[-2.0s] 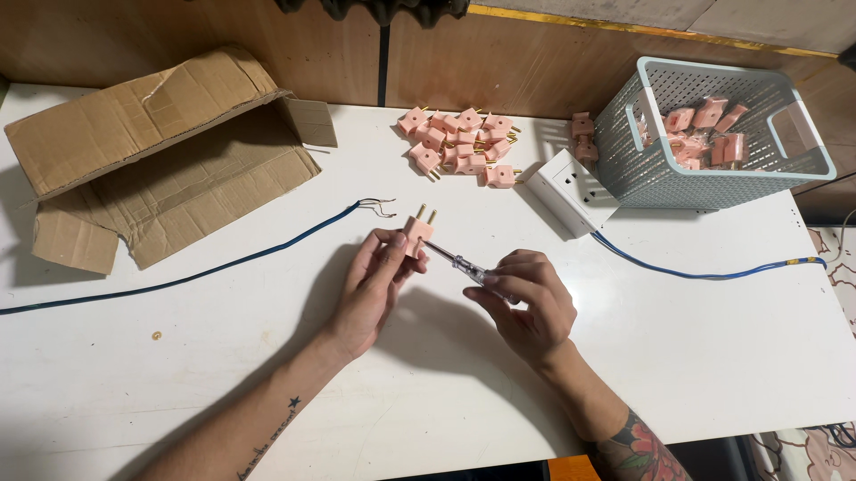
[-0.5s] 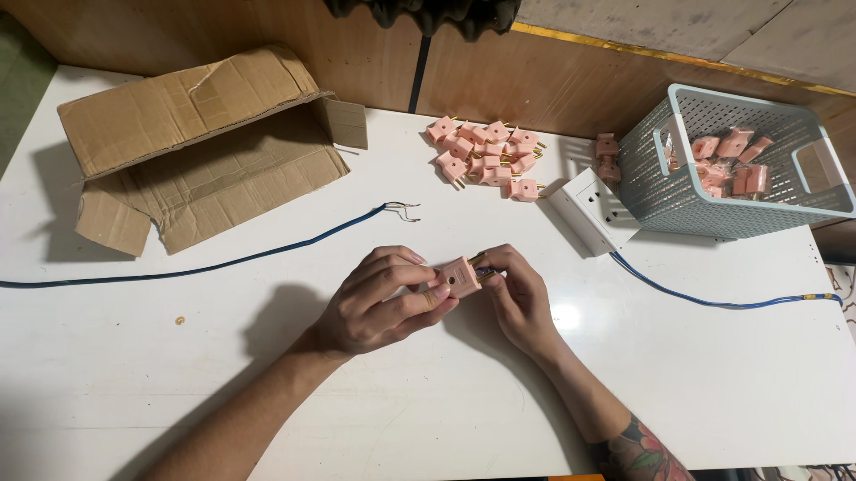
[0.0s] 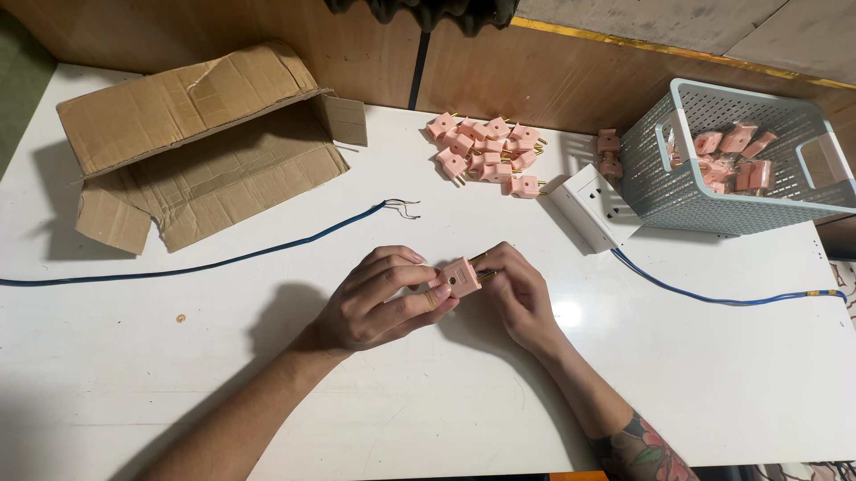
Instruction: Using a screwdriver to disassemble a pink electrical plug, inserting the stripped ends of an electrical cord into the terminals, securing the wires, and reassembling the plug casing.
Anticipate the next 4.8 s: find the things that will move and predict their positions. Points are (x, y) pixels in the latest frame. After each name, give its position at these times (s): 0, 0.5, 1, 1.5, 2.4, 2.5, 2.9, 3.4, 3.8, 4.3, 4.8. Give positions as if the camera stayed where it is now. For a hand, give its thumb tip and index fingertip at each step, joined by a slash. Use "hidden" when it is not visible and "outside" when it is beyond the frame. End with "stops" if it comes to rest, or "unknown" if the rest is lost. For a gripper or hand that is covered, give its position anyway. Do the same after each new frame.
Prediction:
pink two-pin plug: (459, 278) (462, 284) (459, 280) (455, 271) (422, 215) (425, 217) (435, 223) (440, 228) (440, 227) (438, 219) (441, 235)
clear-handled screwdriver: (487, 273) (490, 277) (488, 273) (487, 270) (479, 247) (485, 248) (478, 265) (473, 268) (475, 264) (490, 241) (501, 243)
left hand: (451, 289)/(451, 289) (454, 293)/(453, 295) (453, 292)/(450, 291) (449, 285)/(447, 285) (408, 221)/(420, 211) (405, 217)/(424, 228) (414, 223)/(430, 238) (424, 231)/(434, 231) (427, 235)/(433, 229) (426, 235)/(416, 204) (438, 252)/(431, 217)
right hand: (492, 274)/(470, 274) (476, 285)/(480, 273) (480, 278)/(477, 269) (481, 276)/(479, 270) (493, 261)/(489, 231) (490, 262)/(490, 242) (483, 268)/(480, 257) (482, 273)/(476, 263) (483, 273)/(478, 264) (508, 249)/(496, 230) (495, 243)/(501, 213)

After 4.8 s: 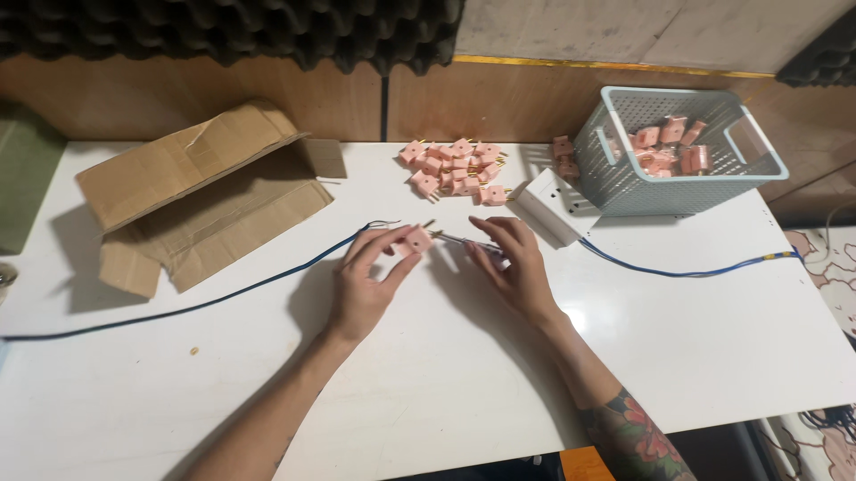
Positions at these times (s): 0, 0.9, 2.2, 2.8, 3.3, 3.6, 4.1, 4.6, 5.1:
pink two-pin plug: (417, 240) (196, 213) hidden (155, 208) stops
clear-handled screwdriver: (479, 246) (471, 247) (471, 247) (471, 247) (471, 247) (471, 247) (471, 247) (484, 245) (488, 226)
pink two-pin plug: (492, 195) (492, 195) (492, 195) (492, 195) (492, 195) (492, 195) (495, 210) (440, 238) (429, 239)
left hand: (420, 258)/(409, 228) (351, 229)/(317, 195) (357, 226)/(328, 199) (349, 226)/(318, 194) (355, 229)/(332, 203) (411, 234)/(395, 200) (439, 249)/(430, 214) (437, 241)/(442, 221) (446, 251)/(442, 230)
right hand: (471, 245)/(472, 218) (187, 214)/(205, 204) (226, 217)/(231, 174) (555, 211)/(561, 205) outside (622, 134)/(623, 123) (495, 225)/(504, 203) (478, 258)/(484, 221) (500, 239)/(505, 223)

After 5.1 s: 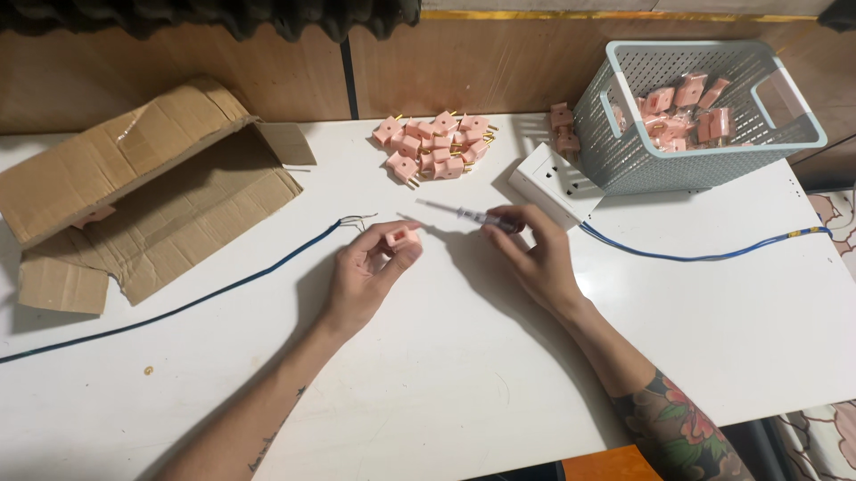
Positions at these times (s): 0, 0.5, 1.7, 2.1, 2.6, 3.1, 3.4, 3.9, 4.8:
clear-handled screwdriver: (472, 215) (502, 214) (471, 258) (466, 265) (448, 269) (448, 269) (445, 272) (450, 268) (455, 268)
pink two-pin plug: (401, 238) (425, 275) (429, 286) stops
left hand: (421, 251)/(417, 226) (439, 305)/(435, 248) (443, 300)/(426, 274) stops
right hand: (484, 231)/(490, 212) (520, 214)/(515, 205) (478, 260)/(479, 237) (467, 272)/(472, 246) (439, 279)/(446, 248) (459, 262)/(439, 248) (450, 275)/(441, 254) (456, 271)/(453, 251) (454, 274)/(456, 243)

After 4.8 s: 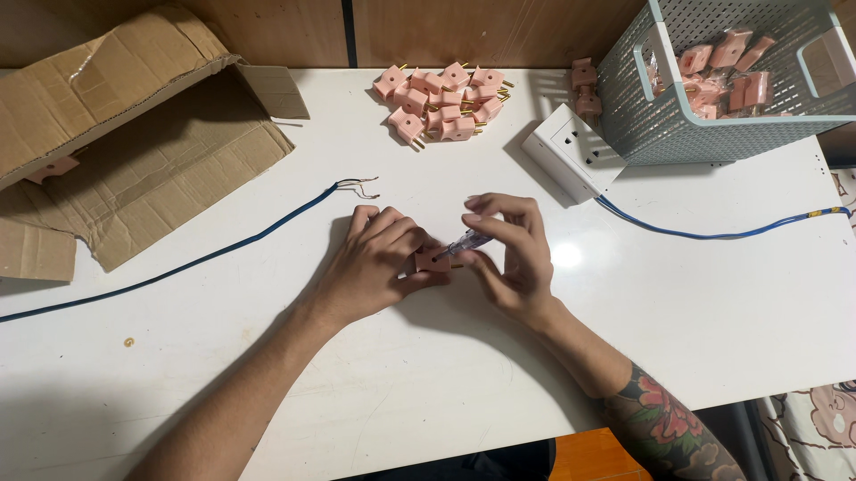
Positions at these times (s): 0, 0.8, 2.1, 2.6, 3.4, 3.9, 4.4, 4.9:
clear-handled screwdriver: (465, 243) (470, 243) (473, 247) (440, 224) (481, 188) stops
pink two-pin plug: (432, 259) (433, 259) (403, 212) (393, 203) (434, 244) stops
dark blue cord with stripped ends: (160, 277) (160, 277) (160, 277) (160, 277) (160, 277) (142, 285) (174, 289) (186, 281)
tiny metal nut: hidden hidden (431, 262) (411, 227) (409, 214) stops
left hand: (449, 279)/(433, 251) (448, 276)/(433, 247) (391, 205)/(411, 191) (379, 196)/(400, 180) (438, 257)/(443, 226) (359, 187)/(348, 193) (404, 232)/(401, 245) (401, 233)/(397, 249)
right hand: (463, 250)/(469, 216) (472, 252)/(467, 215) (489, 247)/(482, 230) (456, 227)/(453, 206) (494, 195)/(494, 180) (466, 190)/(460, 175) (432, 235)/(432, 231) (437, 232)/(442, 228)

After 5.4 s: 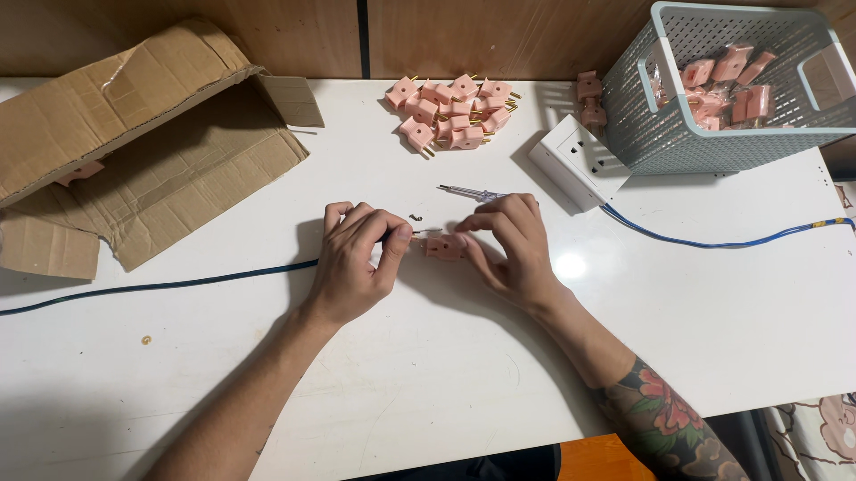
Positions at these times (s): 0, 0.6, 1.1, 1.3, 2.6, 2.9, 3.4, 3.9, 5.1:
left hand: (409, 227)/(406, 241) (416, 232)/(413, 241) (403, 216)/(404, 225) (402, 220)/(404, 228) (430, 240)/(427, 237) (430, 240)/(426, 236) (431, 240)/(427, 236) (433, 240)/(428, 235) (410, 244)/(424, 217)
right hand: (458, 235)/(459, 228) (430, 248)/(431, 243) (437, 244)/(434, 243) (430, 250)/(435, 226) (442, 243)/(446, 237) (440, 242)/(443, 235) (441, 242)/(442, 243) (440, 244)/(442, 243) (448, 243)/(448, 221)

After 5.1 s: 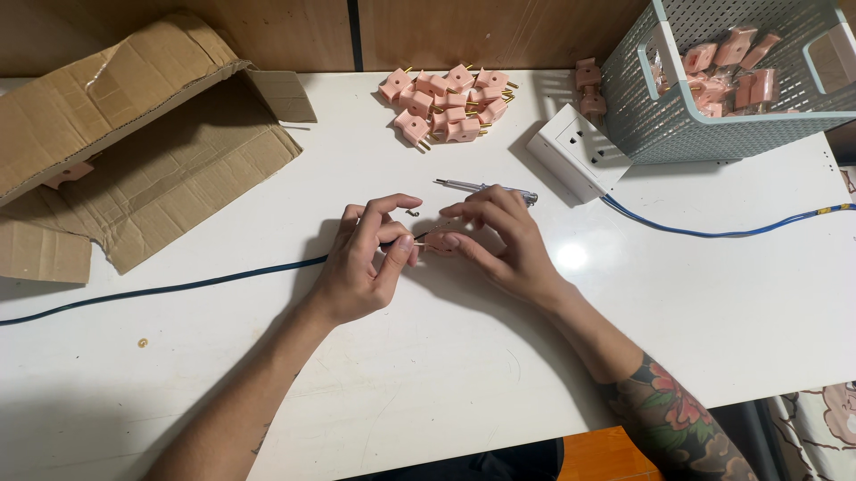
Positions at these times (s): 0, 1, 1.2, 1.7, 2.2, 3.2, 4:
left hand: (406, 240)/(420, 212) (413, 245)/(428, 222) (412, 245)/(427, 222) (409, 245)/(424, 224) (406, 240)/(419, 219) (430, 250)/(433, 204) (423, 270)/(433, 212)
right hand: (445, 238)/(445, 216) (447, 241)/(450, 235) (445, 246)/(450, 222) (459, 236)/(461, 230) (456, 243)/(460, 223) (441, 261)/(448, 224) (418, 270)/(438, 228)

